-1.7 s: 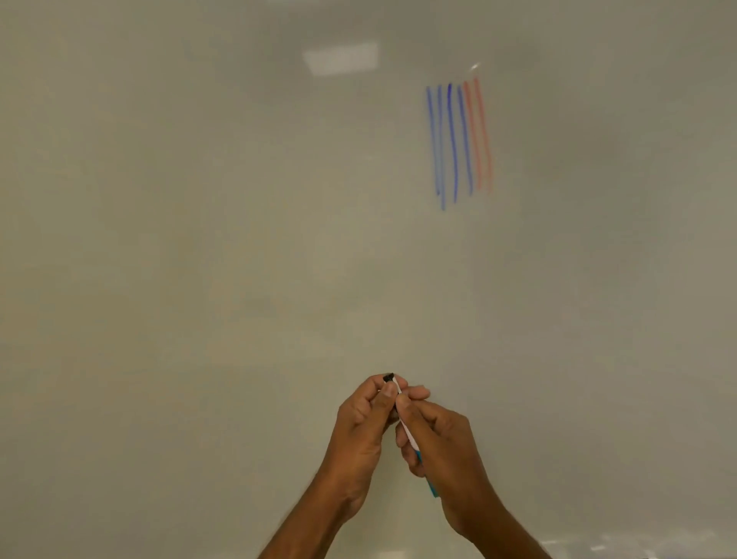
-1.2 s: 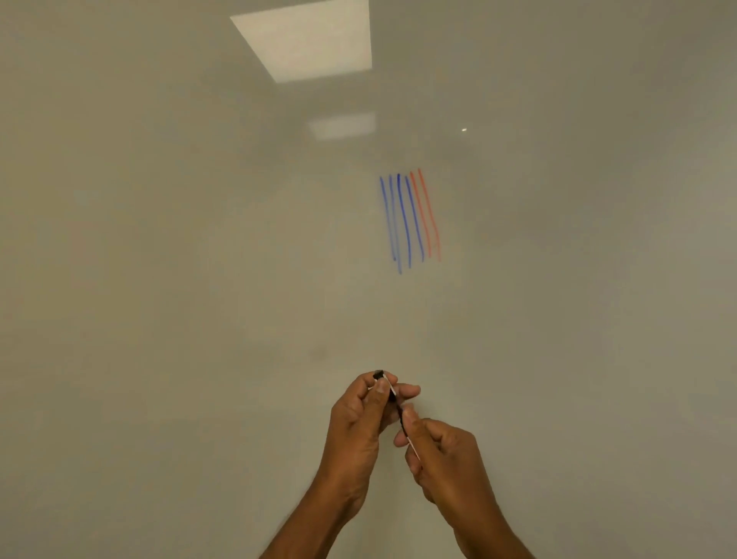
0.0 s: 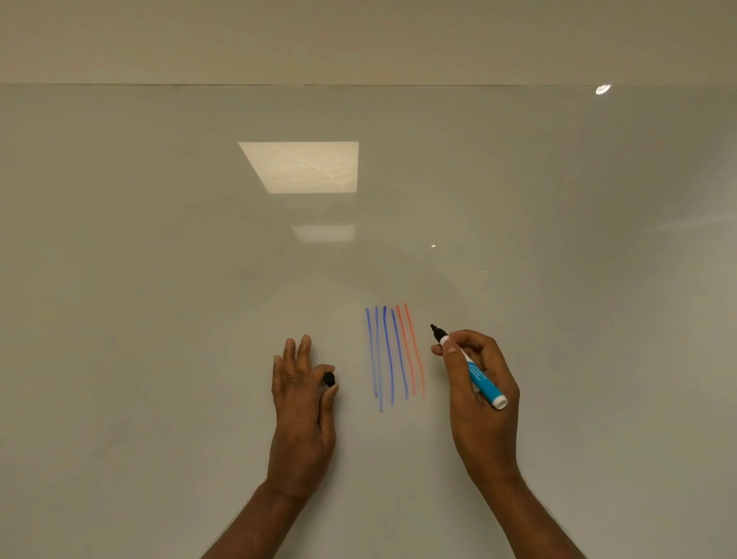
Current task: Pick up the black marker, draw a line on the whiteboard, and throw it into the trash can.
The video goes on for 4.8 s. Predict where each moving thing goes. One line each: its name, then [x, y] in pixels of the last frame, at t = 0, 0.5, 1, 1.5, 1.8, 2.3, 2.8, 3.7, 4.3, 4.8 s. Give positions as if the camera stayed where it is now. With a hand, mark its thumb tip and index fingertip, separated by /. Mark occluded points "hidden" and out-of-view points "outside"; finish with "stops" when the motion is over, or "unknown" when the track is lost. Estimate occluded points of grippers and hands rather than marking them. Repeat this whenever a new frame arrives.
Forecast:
black marker with teal and white barrel: [470, 368] [449, 341] [466, 418] [454, 374] [472, 435] [356, 547] outside outside outside hidden
left hand: [327, 385]/[336, 374] [331, 382]/[335, 368] [333, 382]/[334, 366] [333, 382]/[332, 367] [331, 385]/[329, 362] [279, 438]/[303, 427] [273, 487]/[304, 464] outside unknown
right hand: [455, 345]/[451, 341] [437, 327]/[436, 317] [457, 402]/[455, 394] [444, 359]/[446, 349] [453, 417]/[453, 419] [350, 534]/[338, 488] outside/[314, 522] outside outside unknown

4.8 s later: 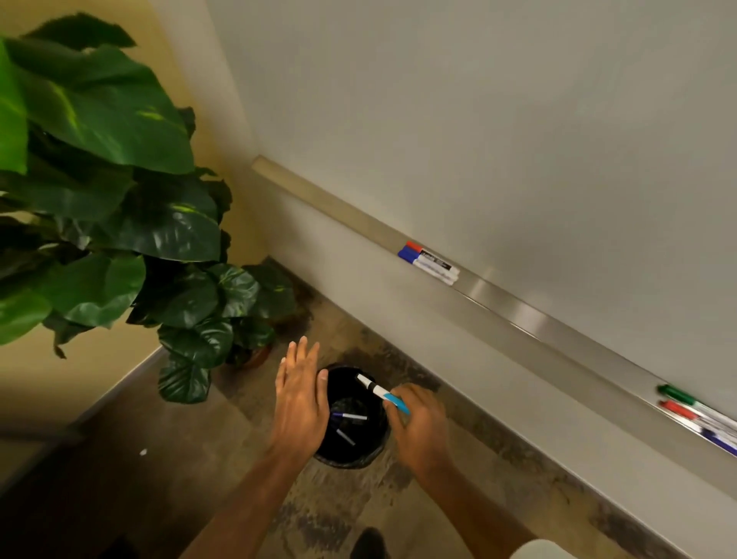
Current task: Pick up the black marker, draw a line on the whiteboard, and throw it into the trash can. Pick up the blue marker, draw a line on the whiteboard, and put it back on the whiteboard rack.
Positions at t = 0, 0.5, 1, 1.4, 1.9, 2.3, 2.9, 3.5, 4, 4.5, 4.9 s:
black marker with teal and white barrel: [383, 394] [338, 435] [338, 435] hidden hidden hidden hidden hidden hidden hidden hidden
blue-capped white marker: [723, 443] [723, 443] [723, 443] [723, 443] [723, 443] [723, 443] [723, 443] [733, 451] outside outside hidden
left hand: [321, 372]/[315, 345] [310, 360]/[297, 332] [390, 346]/[375, 306] [536, 376]/[518, 319] outside/[699, 374] [709, 426]/[689, 370] [707, 414]/[692, 366] [709, 416]/[689, 370] outside outside unknown
right hand: [389, 405]/[393, 397] [369, 388]/[384, 371] [439, 386]/[456, 359] [585, 414]/[606, 383] outside outside outside [728, 465]/[736, 446] outside outside unknown

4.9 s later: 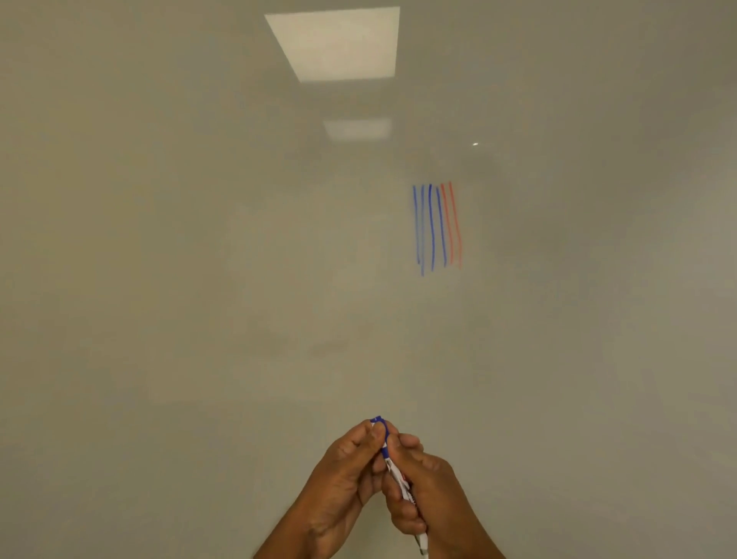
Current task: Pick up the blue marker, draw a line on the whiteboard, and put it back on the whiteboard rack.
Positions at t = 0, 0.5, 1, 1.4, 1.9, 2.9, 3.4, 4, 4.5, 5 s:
blue-capped white marker: [402, 484] [413, 458] [470, 322] [488, 272] [500, 221] [506, 218] [512, 289] [480, 349] [426, 366] [389, 400]
left hand: [384, 425]/[399, 440] [365, 373]/[381, 377] [366, 302]/[366, 283] [370, 263]/[372, 252] [385, 239]/[382, 220] [384, 240]/[381, 220] [385, 241]/[381, 221] [382, 282]/[387, 274] [380, 324]/[393, 303] [343, 368]/[358, 349]
right hand: [384, 439]/[371, 474] [402, 420]/[384, 424] [456, 305]/[438, 297] [474, 250]/[470, 255] [485, 206]/[487, 208] [492, 204]/[492, 210] [493, 277]/[495, 282] [468, 344]/[453, 325] [427, 364]/[407, 342] [391, 394]/[383, 392]

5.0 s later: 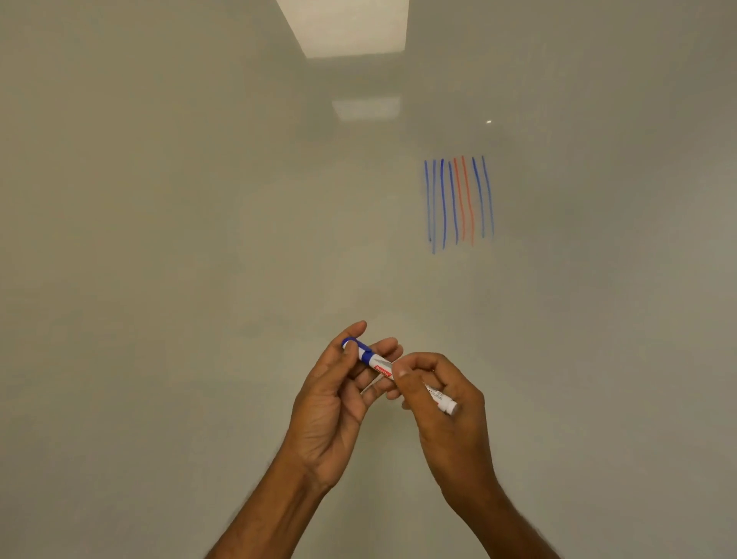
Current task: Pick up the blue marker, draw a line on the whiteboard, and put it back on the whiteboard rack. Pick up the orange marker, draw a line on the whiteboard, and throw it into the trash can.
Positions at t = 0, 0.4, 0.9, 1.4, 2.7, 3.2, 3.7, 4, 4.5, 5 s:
blue-capped white marker: [398, 376] [346, 470] outside outside outside outside stops
orange-capped white marker: hidden outside outside outside outside outside outside outside outside [403, 497]
left hand: [353, 345]/[368, 327] [299, 446]/[317, 434] outside outside outside outside outside outside outside [385, 475]/[400, 473]
right hand: [401, 369]/[393, 367] [342, 481]/[342, 474] outside outside outside outside outside outside outside [397, 498]/[386, 484]

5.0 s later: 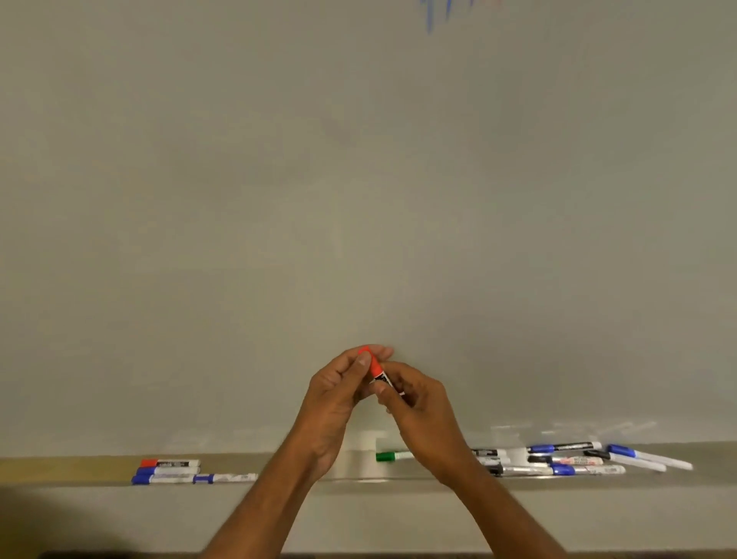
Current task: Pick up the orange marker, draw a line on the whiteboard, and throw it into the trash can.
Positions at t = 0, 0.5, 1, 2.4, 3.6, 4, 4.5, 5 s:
orange-capped white marker: [386, 378] [430, 331] [476, 289] outside outside [684, 31] [553, 33] [428, 128]
left hand: [364, 357]/[383, 353] [399, 260]/[423, 266] [381, 174]/[394, 178] outside outside outside outside [318, 68]/[360, 61]
right hand: [379, 380]/[365, 367] [408, 263]/[389, 307] [468, 224]/[440, 285] outside outside [635, 22]/[625, 28] [509, 57]/[463, 4] [405, 121]/[373, 64]

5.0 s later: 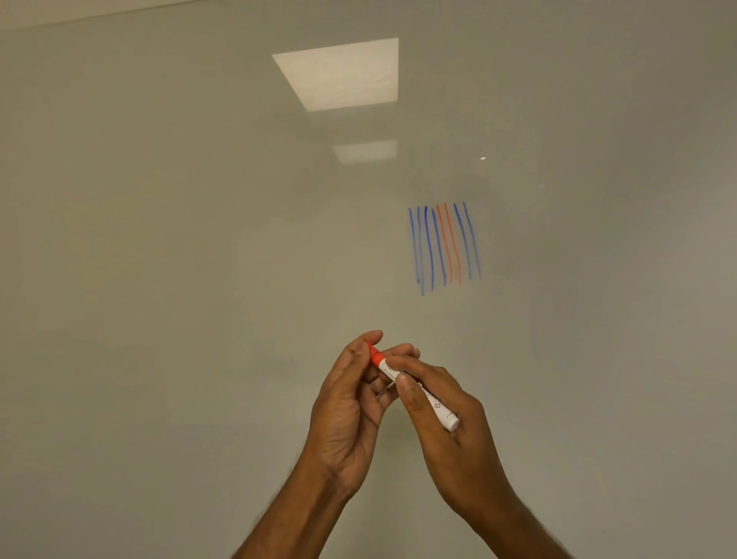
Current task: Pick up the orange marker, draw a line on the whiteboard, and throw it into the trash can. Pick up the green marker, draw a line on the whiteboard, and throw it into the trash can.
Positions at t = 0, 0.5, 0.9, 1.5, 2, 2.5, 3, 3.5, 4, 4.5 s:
orange-capped white marker: [412, 387] [375, 424] [316, 479] outside outside outside outside hidden hidden hidden
left hand: [364, 347]/[383, 339] [329, 387]/[349, 377] [272, 456]/[294, 446] outside outside outside outside outside outside outside
right hand: [402, 385]/[389, 358] [362, 422]/[353, 401] [308, 485]/[309, 473] outside outside outside outside outside outside outside

